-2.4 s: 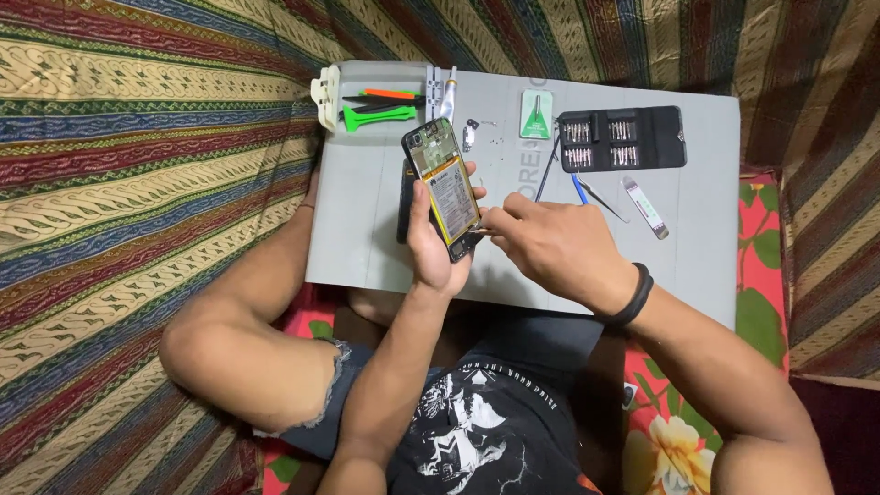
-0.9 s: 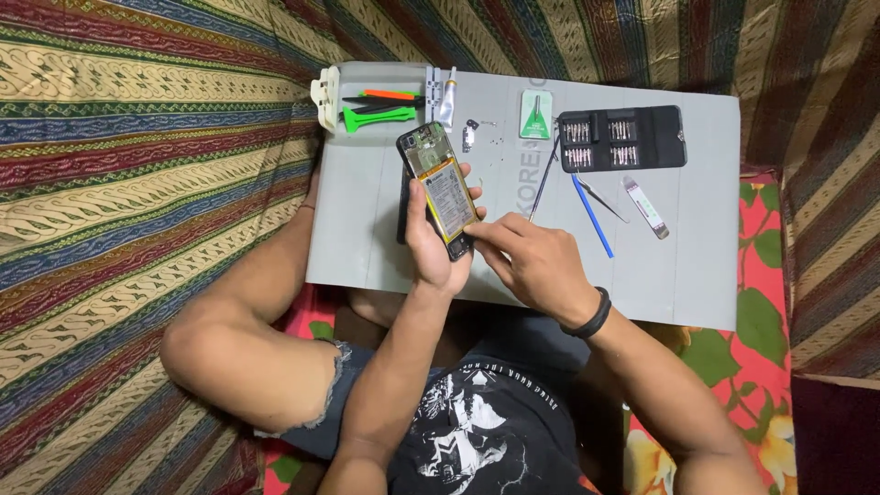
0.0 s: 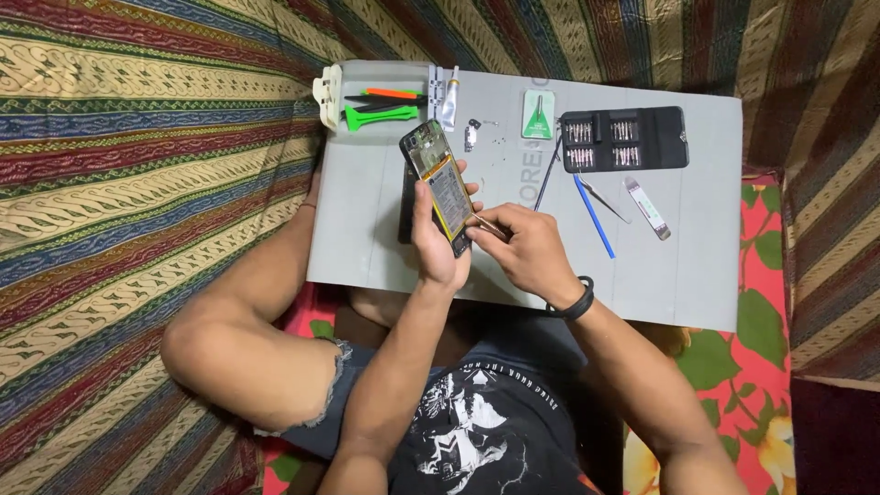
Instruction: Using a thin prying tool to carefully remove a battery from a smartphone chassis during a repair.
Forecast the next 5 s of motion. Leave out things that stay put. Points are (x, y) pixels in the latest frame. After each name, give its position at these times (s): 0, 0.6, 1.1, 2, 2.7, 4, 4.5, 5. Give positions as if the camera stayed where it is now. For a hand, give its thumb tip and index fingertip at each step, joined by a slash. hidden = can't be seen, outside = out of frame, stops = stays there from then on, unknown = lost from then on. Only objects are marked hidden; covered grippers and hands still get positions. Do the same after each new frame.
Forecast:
left hand: (412, 181)/(439, 154) (417, 182)/(447, 159) (411, 179)/(444, 158) (419, 181)/(447, 158) (421, 182)/(457, 162) (413, 176)/(449, 159) (417, 178)/(458, 163) (418, 177)/(459, 163)

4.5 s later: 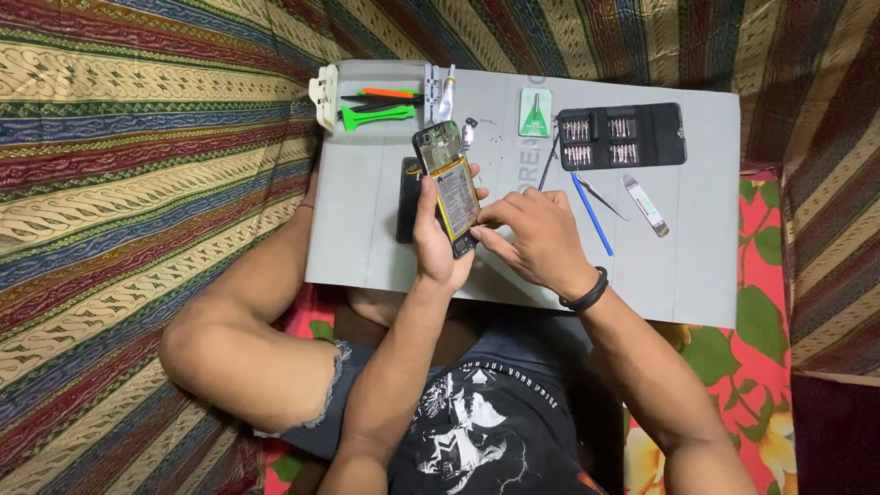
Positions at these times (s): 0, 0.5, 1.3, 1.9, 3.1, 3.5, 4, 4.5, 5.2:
opened smartphone with exposed battery: (448, 190) (449, 189) (444, 188) (447, 190) (426, 185) (410, 180) (400, 174) (404, 175) (407, 178)
thin gold precision screwdriver: (491, 227) (497, 225) (497, 225) (499, 227) (535, 205) (555, 211) (515, 305) (492, 320) (502, 297)
left hand: (416, 176)/(457, 162) (417, 175)/(458, 161) (412, 176)/(447, 159) (418, 178)/(450, 160) (391, 171)/(420, 155) (373, 167)/(402, 150) (362, 162)/(394, 142) (365, 161)/(397, 143) (370, 162)/(401, 145)
right hand: (475, 230)/(481, 223) (472, 229)/(482, 225) (473, 229)/(476, 220) (469, 231)/(478, 226) (513, 198)/(512, 202) (531, 208)/(533, 206) (526, 301)/(512, 271) (503, 317)/(479, 284) (514, 302)/(493, 269)

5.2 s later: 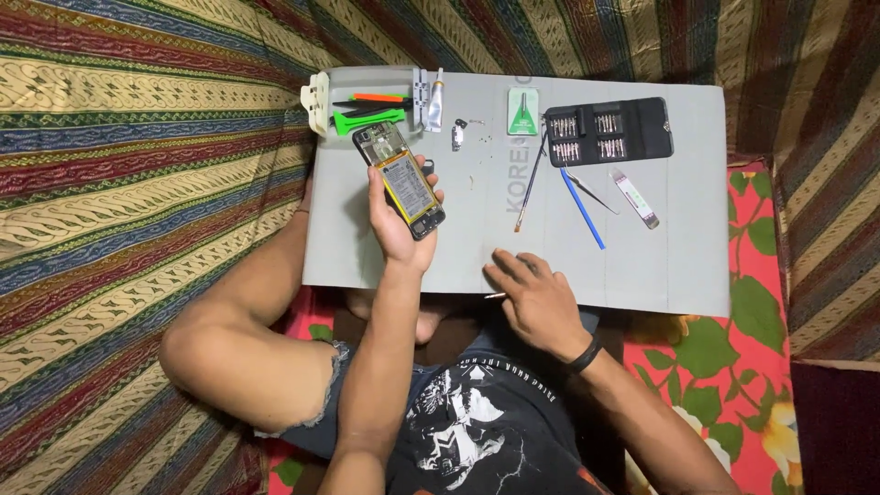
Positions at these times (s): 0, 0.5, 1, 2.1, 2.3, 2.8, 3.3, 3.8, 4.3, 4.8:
opened smartphone with exposed battery: (400, 182) (422, 184) (450, 211) (468, 143) (462, 88) outside outside outside outside outside
thin gold precision screwdriver: (499, 296) (540, 247) (520, 259) (542, 201) (565, 136) (647, 25) outside outside outside outside
left hand: (363, 167)/(393, 150) (383, 176)/(425, 149) (395, 206)/(456, 169) (423, 132)/(478, 114) (410, 72)/(470, 58) outside outside outside outside outside
right hand: (511, 300)/(489, 268) (524, 253)/(524, 225) (511, 266)/(512, 270) (526, 210)/(522, 211) (570, 148)/(564, 107) (631, 34)/(621, 21) outside outside outside outside

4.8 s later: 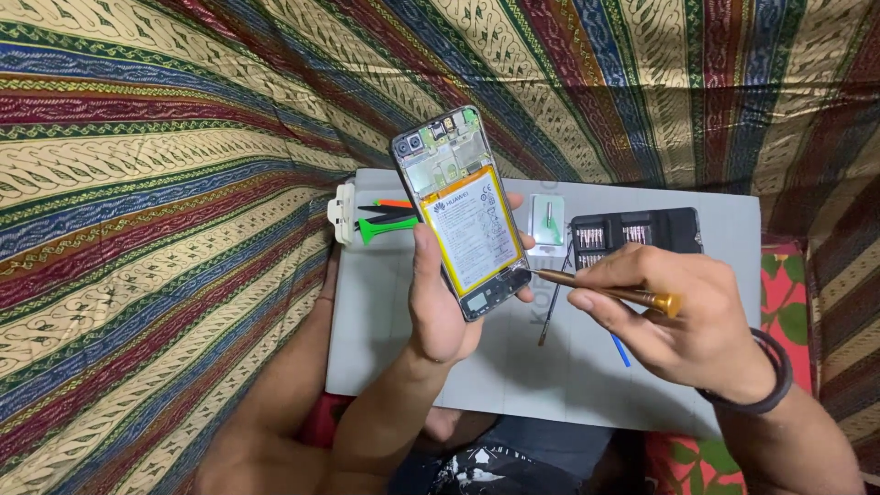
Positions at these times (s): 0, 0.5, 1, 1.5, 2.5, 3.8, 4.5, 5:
thin gold precision screwdriver: (608, 289) (603, 280) (591, 273) (567, 267) (542, 257) (538, 258) (548, 258) (538, 255)
left hand: (418, 235)/(474, 175) (431, 250)/(480, 185) (425, 251)/(470, 185) (426, 249)/(463, 182) (425, 236)/(470, 182) (431, 241)/(473, 186) (426, 241)/(464, 184) (424, 237)/(468, 185)
right hand: (580, 303)/(591, 287) (594, 287)/(604, 270) (586, 275)/(640, 298) (588, 276)/(632, 287) (557, 253)/(618, 260) (572, 256)/(576, 251) (540, 268)/(570, 239) (551, 261)/(553, 232)

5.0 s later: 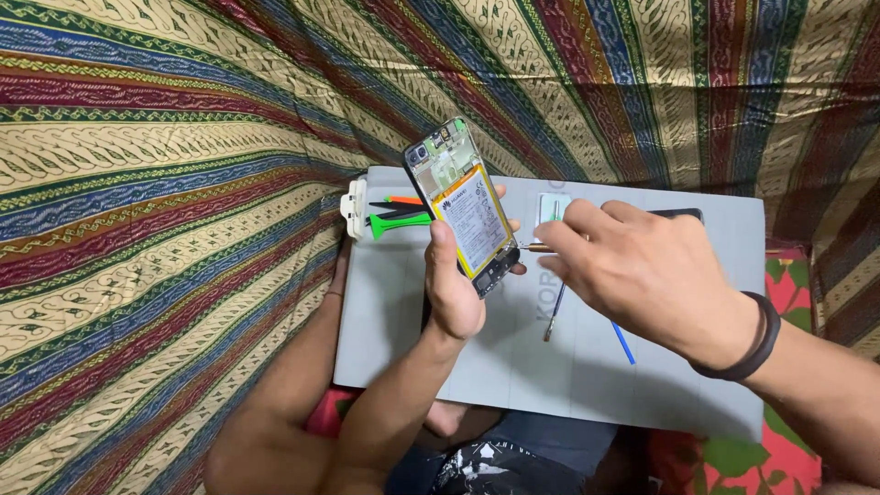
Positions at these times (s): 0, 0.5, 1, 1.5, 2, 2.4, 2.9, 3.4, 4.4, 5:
opened smartphone with exposed battery: (462, 208) (461, 208) (463, 208) (464, 206) (459, 200) (419, 219) (417, 222) (418, 221) (461, 205) (462, 209)
thin gold precision screwdriver: (543, 249) (536, 248) (533, 248) (527, 246) (541, 237) (522, 253) (525, 249) (528, 244) (534, 263) (527, 259)
left hand: (433, 228)/(476, 180) (432, 228)/(475, 182) (435, 227)/(476, 181) (437, 223)/(478, 179) (431, 201)/(471, 178) (399, 215)/(432, 200) (398, 217)/(431, 203) (398, 216)/(432, 204) (418, 203)/(471, 176) (443, 227)/(479, 190)
right hand: (556, 255)/(558, 226) (551, 248)/(566, 239) (541, 246)/(546, 228) (561, 242)/(537, 230) (545, 241)/(545, 232) (531, 265)/(524, 253) (529, 262)/(515, 252) (532, 252)/(525, 237) (546, 265)/(542, 261) (540, 257)/(549, 257)

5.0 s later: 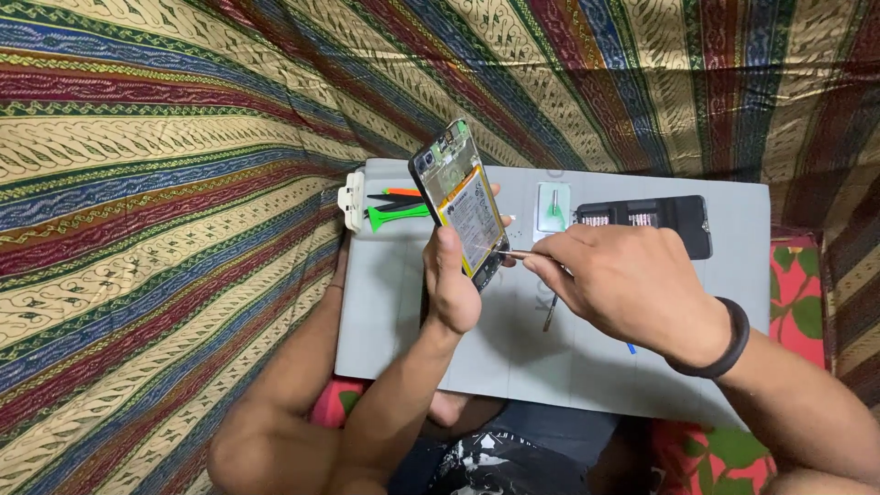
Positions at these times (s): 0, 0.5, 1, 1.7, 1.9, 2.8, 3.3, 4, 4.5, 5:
thin gold precision screwdriver: (527, 256) (514, 253) (523, 247) (518, 248) (517, 247) (526, 246) (522, 246) (541, 242) (524, 247) (532, 237)
left hand: (441, 225)/(478, 188) (443, 224)/(475, 187) (444, 215)/(475, 182) (446, 216)/(477, 186) (448, 215)/(476, 184) (451, 212)/(477, 181) (449, 213)/(475, 182) (452, 200)/(473, 179) (440, 194)/(466, 181) (438, 193)/(465, 180)
right hand: (539, 254)/(548, 254) (536, 235)/(551, 252) (528, 241)/(556, 246) (530, 239)/(542, 244) (528, 243)/(541, 243) (524, 254)/(544, 240) (527, 246)/(540, 245) (543, 246)/(543, 237) (538, 254)/(528, 244) (539, 258)/(520, 241)

